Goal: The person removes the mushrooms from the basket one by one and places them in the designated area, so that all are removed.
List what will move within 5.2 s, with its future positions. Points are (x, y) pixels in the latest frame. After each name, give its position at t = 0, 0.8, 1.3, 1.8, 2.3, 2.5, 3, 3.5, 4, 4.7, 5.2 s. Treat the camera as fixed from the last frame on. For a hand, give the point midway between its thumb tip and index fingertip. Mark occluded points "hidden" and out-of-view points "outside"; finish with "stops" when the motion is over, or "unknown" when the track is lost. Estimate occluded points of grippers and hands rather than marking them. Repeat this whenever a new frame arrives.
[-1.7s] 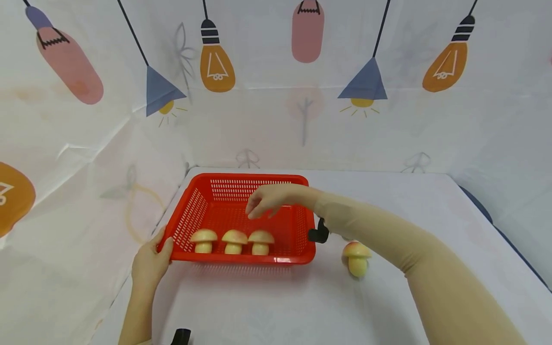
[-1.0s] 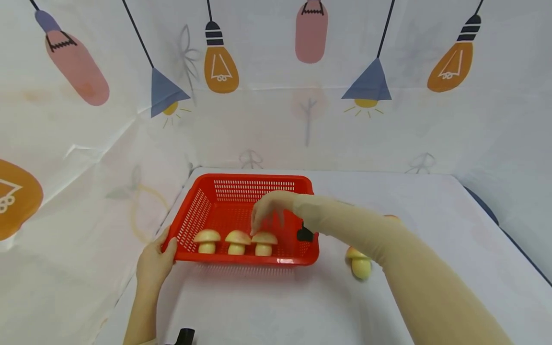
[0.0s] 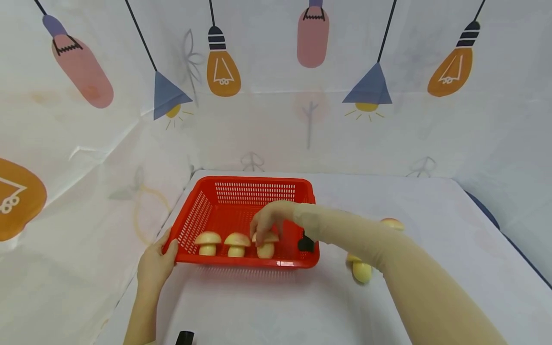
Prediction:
yellow toy mushroom with reddish cap: (266, 244) (279, 227) (292, 225) (310, 224) (323, 225) (329, 226) (346, 228) (364, 237) (393, 246) (407, 255) (413, 270)
right hand: (254, 243) (268, 224) (283, 223) (300, 222) (315, 223) (321, 224) (339, 226) (359, 235) (386, 245) (401, 254) (405, 267)

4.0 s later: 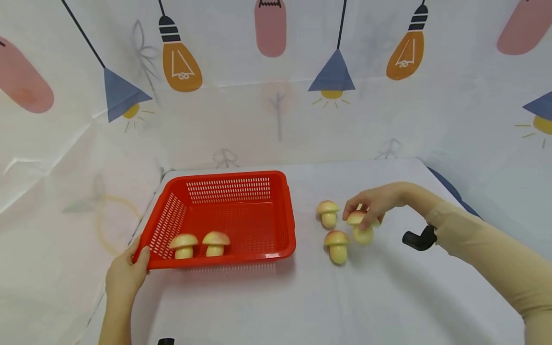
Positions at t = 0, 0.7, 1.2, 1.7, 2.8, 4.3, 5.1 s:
yellow toy mushroom with reddish cap: (362, 228) (376, 235) (382, 247) (378, 253) (373, 251) (366, 254) (366, 254)
right hand: (356, 228) (371, 234) (376, 246) (370, 254) (368, 249) (325, 219) (281, 212)

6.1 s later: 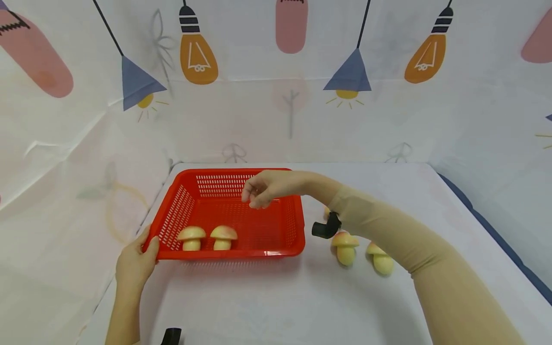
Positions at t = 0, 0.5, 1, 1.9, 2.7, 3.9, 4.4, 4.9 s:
yellow toy mushroom with reddish cap: (223, 238) (223, 238) (223, 238) (223, 238) (221, 239) (232, 222) (246, 208) (268, 198)
right hand: (249, 207) (234, 203) (227, 201) (214, 224) (213, 242) (223, 226) (238, 210) (260, 200)

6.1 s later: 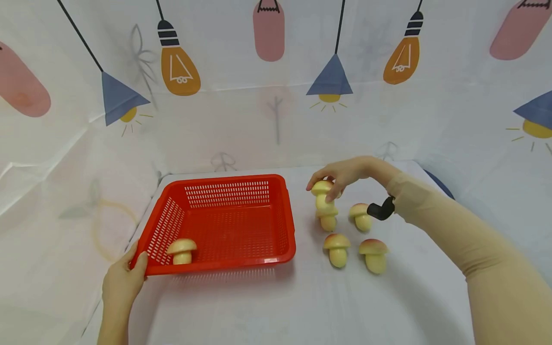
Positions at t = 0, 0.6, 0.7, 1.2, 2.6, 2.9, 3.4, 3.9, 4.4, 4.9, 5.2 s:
yellow toy mushroom with reddish cap: (324, 196) (354, 197) (358, 198) (383, 197) (401, 217) (399, 217) (398, 216) stops
right hand: (318, 197) (349, 197) (353, 196) (381, 196) (399, 216) (398, 214) (393, 215) (391, 213) (382, 205) (360, 194) (340, 189)

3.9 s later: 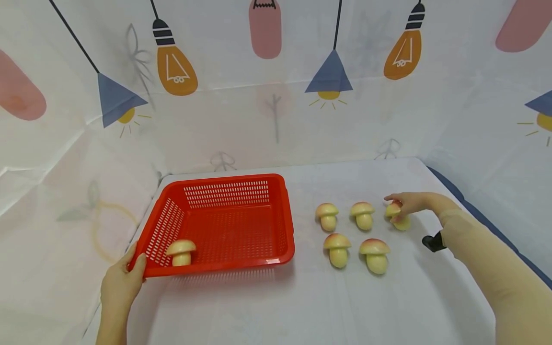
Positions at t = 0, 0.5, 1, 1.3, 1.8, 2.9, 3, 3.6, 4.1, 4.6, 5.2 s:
right hand: (393, 212) (384, 205) (361, 193) (339, 188) (309, 193) (234, 208) (229, 210) (206, 223) (190, 236) (175, 240) (168, 257)

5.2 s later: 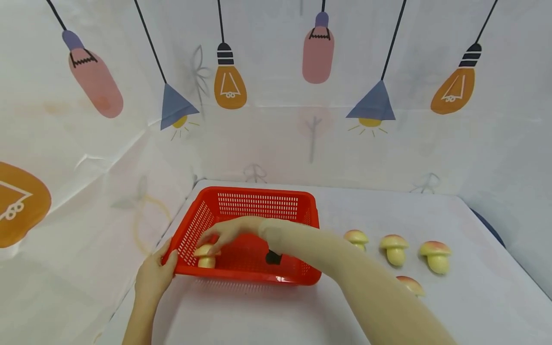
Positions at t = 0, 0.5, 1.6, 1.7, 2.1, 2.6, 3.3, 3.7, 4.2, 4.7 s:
yellow toy mushroom with reddish cap: (207, 256) (211, 257) (223, 241) (227, 238) (238, 231) (253, 231) (299, 227) (320, 230) (349, 227) (381, 235)
right hand: (201, 255) (205, 258) (222, 244) (226, 240) (237, 232) (251, 231) (298, 225) (320, 228) (352, 224) (385, 232)

